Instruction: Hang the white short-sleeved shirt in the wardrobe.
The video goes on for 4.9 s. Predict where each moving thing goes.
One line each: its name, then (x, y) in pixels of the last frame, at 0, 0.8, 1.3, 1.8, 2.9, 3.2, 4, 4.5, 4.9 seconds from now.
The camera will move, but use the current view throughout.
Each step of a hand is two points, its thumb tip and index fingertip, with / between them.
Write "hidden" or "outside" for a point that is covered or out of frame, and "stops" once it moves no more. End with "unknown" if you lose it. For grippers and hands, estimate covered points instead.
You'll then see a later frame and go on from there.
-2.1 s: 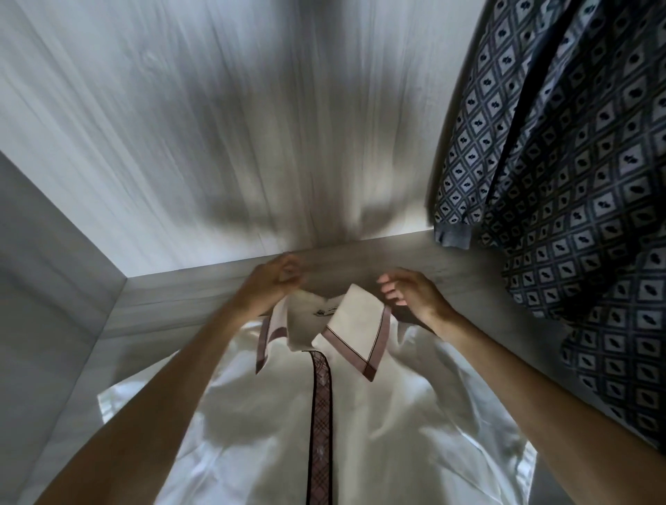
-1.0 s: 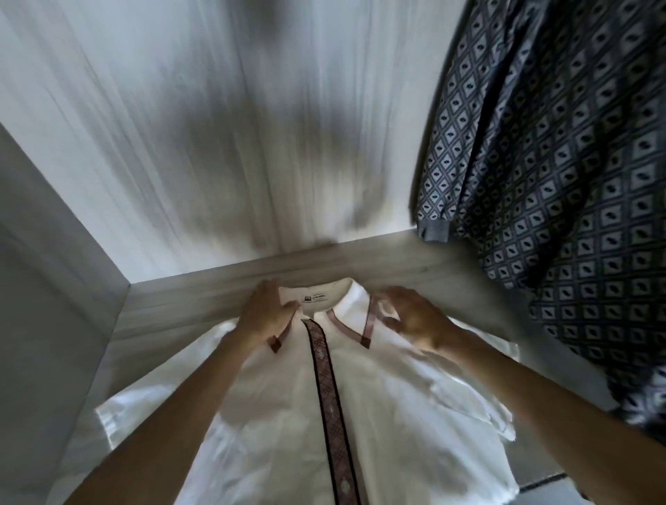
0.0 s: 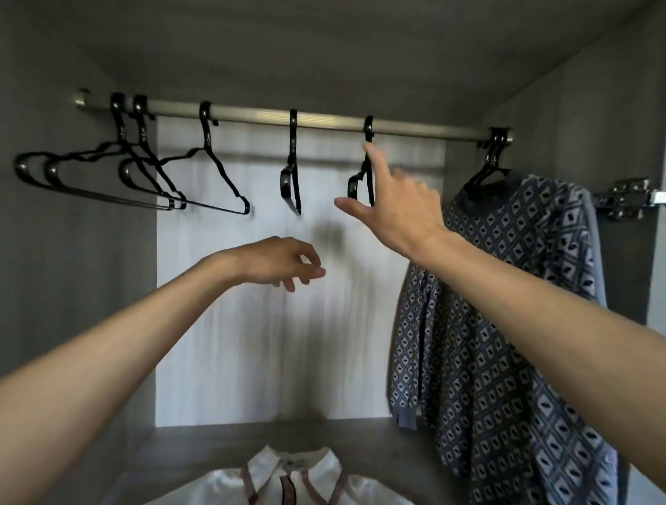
white short-sleeved shirt with pink trim: (291, 489) (291, 489) (291, 489) (291, 489) (296, 442) (295, 439) (295, 457) (300, 453) (303, 447)
black clothes hanger: (364, 179) (368, 205) (300, 419) (358, 445) (280, 447) (277, 443) (265, 433) (245, 437) (243, 437)
left hand: (327, 271)/(322, 271) (326, 310)/(323, 298) (284, 398)/(278, 408) (269, 399)/(266, 400) (272, 424)/(274, 422) (274, 410)/(267, 429) (262, 403)/(259, 419) (242, 411)/(243, 422) (241, 414)/(244, 420)
right hand: (342, 196)/(369, 146) (411, 230)/(404, 229) (402, 424)/(388, 431) (367, 408)/(365, 422) (279, 434)/(280, 432) (284, 426)/(289, 430) (302, 470)/(290, 447) (345, 444)/(333, 444) (342, 437)/(341, 431)

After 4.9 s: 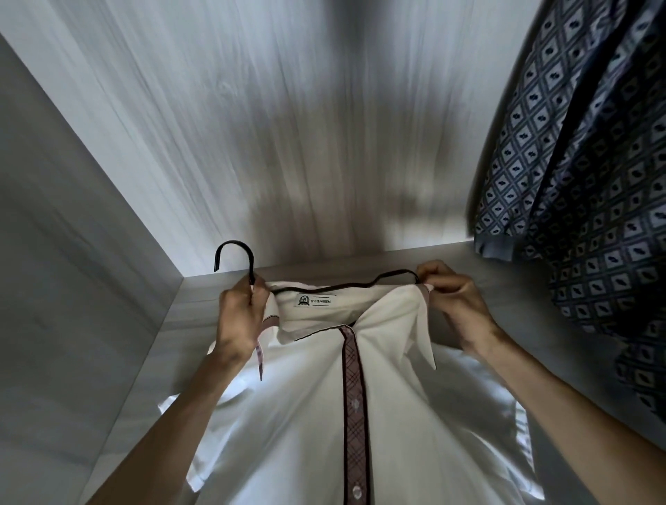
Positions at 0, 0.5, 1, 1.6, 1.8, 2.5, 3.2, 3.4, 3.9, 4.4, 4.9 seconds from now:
white short-sleeved shirt with pink trim: (356, 422) (355, 423) (369, 425) (357, 420) (361, 423) (368, 425) (347, 426) (350, 432) (339, 422) (317, 435) outside
black clothes hanger: (279, 289) (289, 288) (315, 304) (312, 286) (331, 289) (316, 290) (296, 277) (308, 276) (291, 267) (273, 271) (306, 289)
left hand: (259, 283)/(263, 295) (276, 279)/(275, 283) (323, 320)/(326, 296) (317, 295)/(306, 281) (334, 298)/(321, 285) (318, 301)/(302, 286) (290, 279)/(274, 268) (304, 281)/(284, 269) (283, 271)/(269, 260) (271, 282)/(249, 262) (307, 289)/(279, 240)
right hand: (414, 304)/(416, 305) (419, 294)/(410, 305) (423, 280)/(410, 286) (382, 306)/(387, 297) (351, 275)/(361, 268) (373, 243)/(373, 257) (406, 289)/(402, 296) (387, 286)/(392, 292) (398, 290)/(420, 294) (342, 304)/(330, 283) (409, 426)/(446, 280)

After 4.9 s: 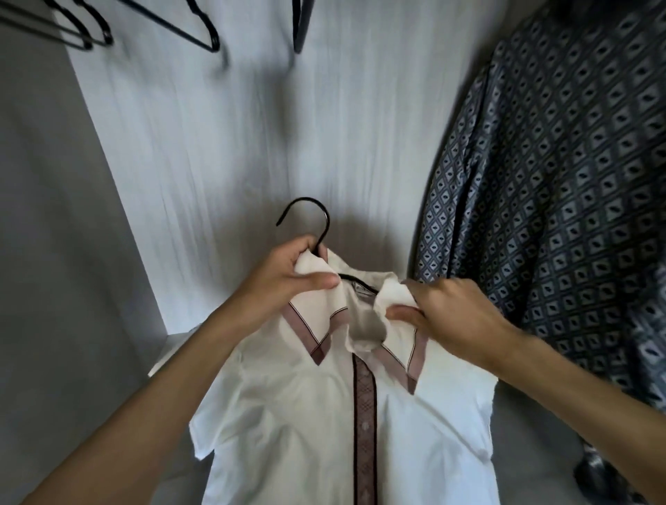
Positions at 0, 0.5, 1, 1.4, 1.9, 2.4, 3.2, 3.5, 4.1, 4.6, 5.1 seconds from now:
white short-sleeved shirt with pink trim: (362, 427) outside outside outside outside outside outside outside outside outside outside
black clothes hanger: (343, 278) (555, 311) outside outside outside outside outside outside (508, 306) (512, 302) (531, 273)
left hand: (345, 277)/(330, 256) (321, 356)/(267, 376) (334, 342)/(269, 401) (473, 443)/(432, 354) (665, 459)/outside (525, 406)/(604, 451) outside/(597, 485) (633, 493)/(584, 436) (495, 438)/(414, 360) (499, 443)/(431, 358) (489, 395)/(434, 317)
right hand: (398, 314)/(403, 280) outside/(644, 333) outside outside outside outside outside outside outside outside outside

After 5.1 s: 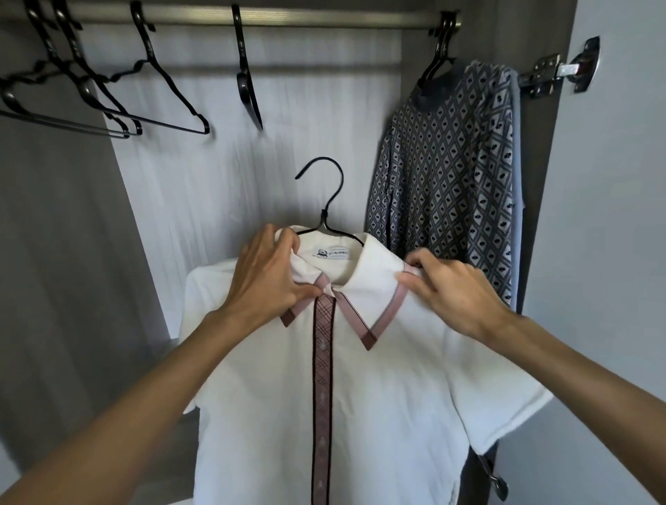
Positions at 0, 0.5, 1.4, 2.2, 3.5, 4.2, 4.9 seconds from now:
white short-sleeved shirt with pink trim: (328, 390) (386, 355) (402, 165) (417, 171) (427, 200) (437, 202) (416, 179)
black clothes hanger: (325, 231) (358, 183) (406, 37) (424, 60) hidden hidden (421, 71)
left hand: (327, 290)/(295, 253) (366, 251)/(333, 208) (407, 85)/(388, 51) (427, 110)/(425, 92) (359, 247)/(357, 251) (372, 265)/(361, 264) (453, 197)/(455, 189)
right hand: (401, 271)/(409, 268) (480, 226)/(495, 224) (462, 49)/(452, 38) (478, 68)/(472, 58) (477, 311)/(463, 307) (498, 326)/(483, 325) (454, 215)/(452, 216)

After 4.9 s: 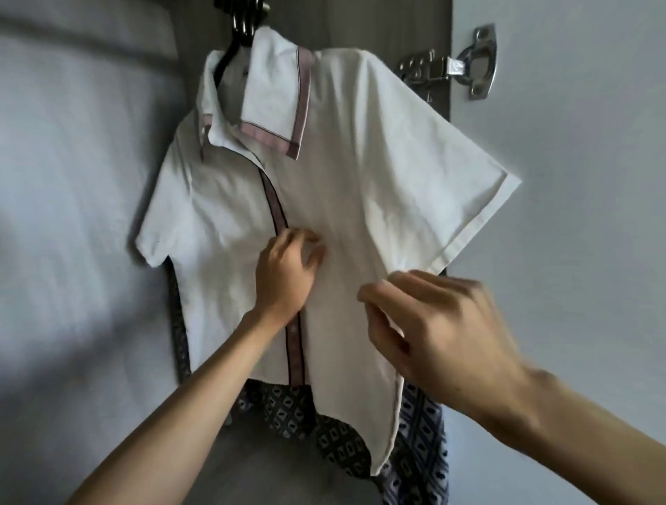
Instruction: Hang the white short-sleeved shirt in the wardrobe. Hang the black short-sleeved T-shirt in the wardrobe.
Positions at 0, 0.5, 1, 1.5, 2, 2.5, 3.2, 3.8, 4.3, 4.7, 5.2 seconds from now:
white short-sleeved shirt with pink trim: (312, 224) (312, 224) (298, 233) stops
left hand: (319, 245)/(314, 231) (215, 121)/(175, 105) (280, 132)/(232, 114) (486, 376)/(468, 357) unknown
right hand: (372, 288)/(365, 289) (338, 160)/(317, 125) (328, 169)/(316, 159) (575, 445)/(535, 437) unknown

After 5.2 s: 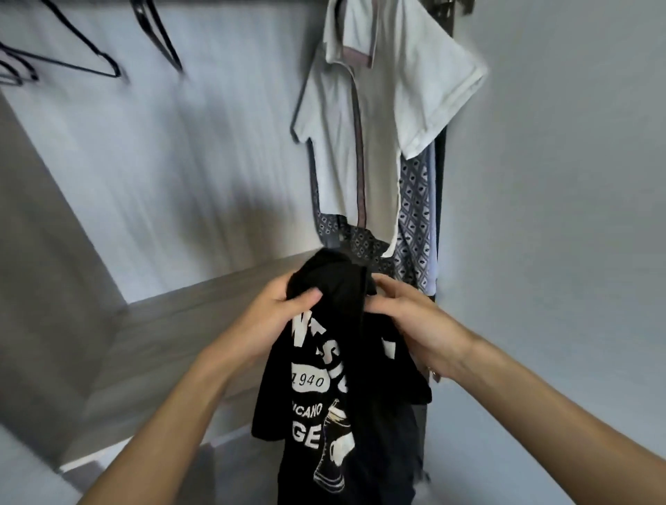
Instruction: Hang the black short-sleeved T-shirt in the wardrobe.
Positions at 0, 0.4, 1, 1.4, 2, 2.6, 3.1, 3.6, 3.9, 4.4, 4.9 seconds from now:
black T-shirt with white print: (343, 390) (276, 349) (328, 312) (306, 321) (246, 330) (290, 303) (277, 315) (255, 329) (251, 329) (267, 329) (231, 341)
left hand: (324, 297)/(330, 281) (273, 294)/(280, 264) (279, 237)/(282, 241) (258, 226)/(270, 240) (205, 220)/(216, 236) (225, 260)/(226, 267) (191, 228)/(184, 253) (224, 214)/(220, 235) (211, 213)/(209, 217) (220, 218)/(222, 231) (189, 194)/(181, 208)
right hand: (349, 306)/(342, 283) (301, 228)/(301, 229) (279, 222)/(277, 215) (303, 225)/(307, 208) (252, 227)/(246, 227) (255, 188)/(241, 183) (263, 201)/(257, 200) (236, 217)/(227, 211) (234, 210)/(229, 204) (227, 217)/(216, 208) (287, 310)/(271, 294)

